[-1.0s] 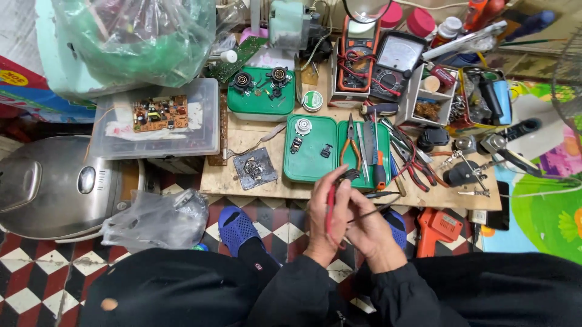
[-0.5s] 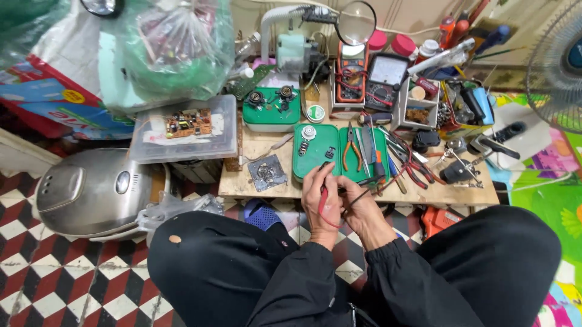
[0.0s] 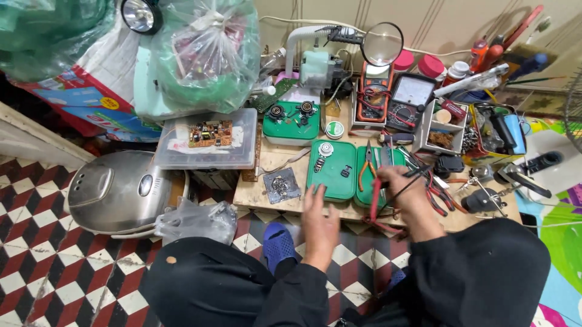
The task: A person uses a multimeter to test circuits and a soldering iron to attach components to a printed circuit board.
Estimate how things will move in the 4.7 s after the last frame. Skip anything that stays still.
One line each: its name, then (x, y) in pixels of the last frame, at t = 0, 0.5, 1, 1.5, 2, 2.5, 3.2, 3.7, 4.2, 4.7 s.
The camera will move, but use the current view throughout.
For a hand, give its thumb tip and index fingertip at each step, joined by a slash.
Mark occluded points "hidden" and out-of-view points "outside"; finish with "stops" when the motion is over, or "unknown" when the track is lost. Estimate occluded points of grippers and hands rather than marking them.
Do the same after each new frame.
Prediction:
red and black test leads: (380, 202) (441, 184) (453, 182) stops
small black box-shaped component: (340, 194) (330, 174) (324, 179) (329, 177) (331, 175) (331, 175) (331, 175) (331, 175) hidden hidden
blue-handled screwdriver: (408, 189) (408, 189) (408, 189) (409, 176) (376, 192) (370, 196) (356, 173) (358, 176) (391, 155) (389, 161)
left hand: (331, 208)/(322, 185) (320, 171)/(330, 177) (318, 173)/(313, 173) (334, 177)/(328, 171) (374, 162)/(367, 156) (365, 168)/(361, 165) (347, 151)/(353, 152) (335, 130)/(336, 131) (369, 161)/(370, 156) (366, 163)/(370, 159)
right hand: (372, 171)/(375, 175) (440, 186)/(450, 176) (441, 167)/(431, 159) (413, 182)/(418, 187) (377, 203)/(374, 202) (365, 209)/(373, 207) (357, 164)/(352, 176) (351, 183)/(354, 173) (397, 152)/(394, 153) (397, 160)/(393, 161)

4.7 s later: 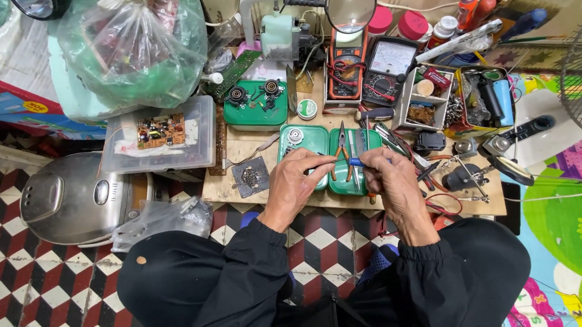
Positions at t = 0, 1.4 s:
right hand: (365, 159)/(362, 158) (351, 158)/(352, 161)

